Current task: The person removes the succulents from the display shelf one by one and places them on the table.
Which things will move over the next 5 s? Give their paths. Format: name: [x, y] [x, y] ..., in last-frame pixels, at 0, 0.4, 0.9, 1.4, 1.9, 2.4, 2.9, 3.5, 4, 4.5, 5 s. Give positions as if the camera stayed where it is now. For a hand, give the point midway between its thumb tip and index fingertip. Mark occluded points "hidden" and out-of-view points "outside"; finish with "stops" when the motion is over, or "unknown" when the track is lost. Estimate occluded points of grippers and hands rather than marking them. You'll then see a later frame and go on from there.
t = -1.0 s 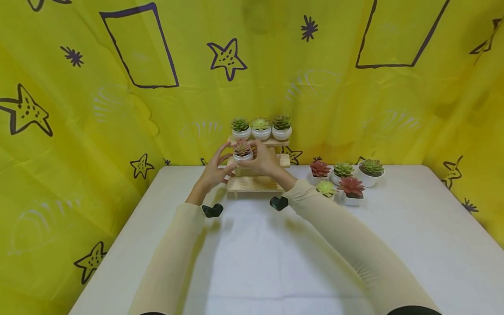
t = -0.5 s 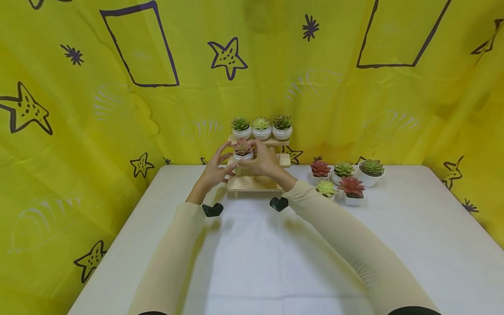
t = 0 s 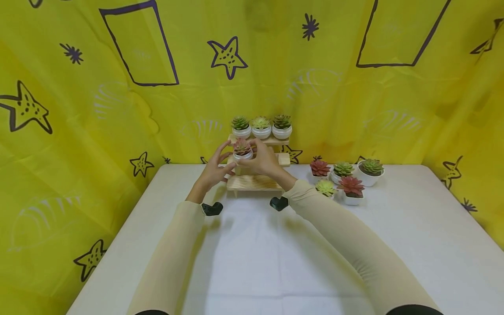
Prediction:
pink succulent in round white pot: [243, 151] [244, 148] [248, 146] [258, 147] [279, 150] [310, 152] [347, 157] [369, 165] [380, 176] [380, 183] [378, 187]
right hand: [246, 153] [248, 150] [252, 147] [263, 149] [283, 152] [316, 154] [352, 159] [377, 167] [386, 177] [387, 184] [384, 189]

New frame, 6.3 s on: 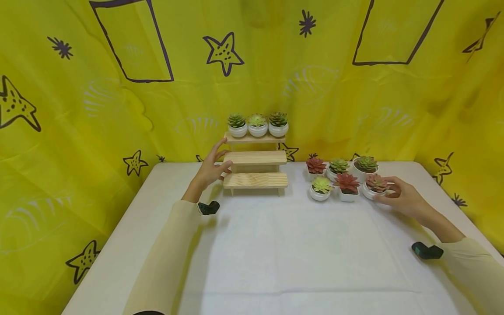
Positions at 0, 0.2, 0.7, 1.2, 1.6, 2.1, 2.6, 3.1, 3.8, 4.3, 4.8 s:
right hand: [381, 188] [382, 188] [385, 183] [388, 170] [382, 159] [359, 148] [332, 139] [310, 128] [288, 124] stops

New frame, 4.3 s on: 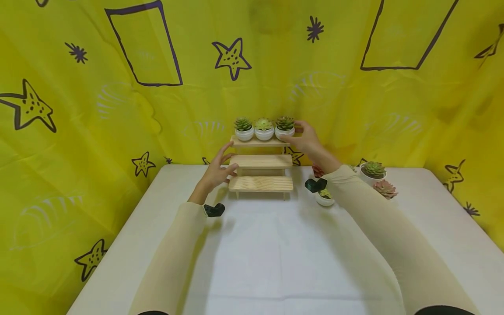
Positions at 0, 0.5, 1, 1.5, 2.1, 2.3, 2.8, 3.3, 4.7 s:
red-tipped green succulent in white pot: [284, 129] [285, 129] [285, 129] [286, 128] [292, 132] [295, 136] [307, 152] [321, 168] [337, 209]
right hand: [291, 128] [291, 128] [291, 129] [292, 129] [297, 133] [301, 138] [316, 151] [329, 167] [345, 209]

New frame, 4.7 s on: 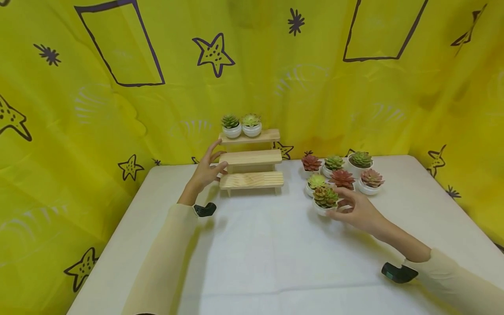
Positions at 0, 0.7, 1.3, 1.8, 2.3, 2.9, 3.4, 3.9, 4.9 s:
red-tipped green succulent in white pot: [325, 201] [323, 210] [325, 209] [323, 213] stops
right hand: [333, 201] [330, 210] [332, 210] [336, 209] [342, 202] [334, 189] [315, 160] [290, 142] [263, 128]

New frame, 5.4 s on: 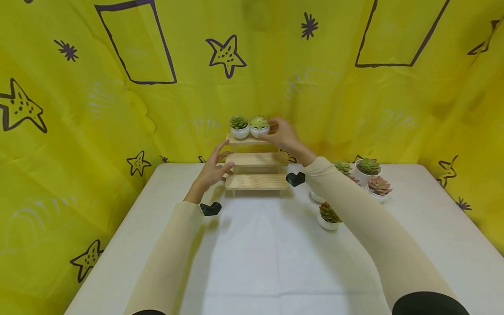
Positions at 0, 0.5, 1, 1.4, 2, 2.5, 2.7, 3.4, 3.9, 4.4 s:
pale green succulent in ribbed white pot: [259, 127] [260, 127] [259, 127] [259, 127] [260, 128] [262, 124] [264, 126] [297, 140] [327, 155] [350, 175]
right hand: [267, 129] [265, 128] [265, 128] [265, 129] [265, 128] [268, 125] [270, 126] [304, 140] [335, 156] [359, 175]

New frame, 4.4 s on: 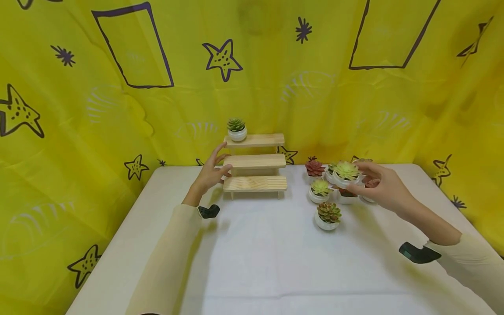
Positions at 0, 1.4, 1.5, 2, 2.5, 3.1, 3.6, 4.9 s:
pale green succulent in ribbed white pot: [346, 175] [355, 206] [355, 207] [354, 210] stops
right hand: [355, 175] [365, 206] [365, 206] [365, 211] [364, 214] [364, 214] [365, 212] [356, 178]

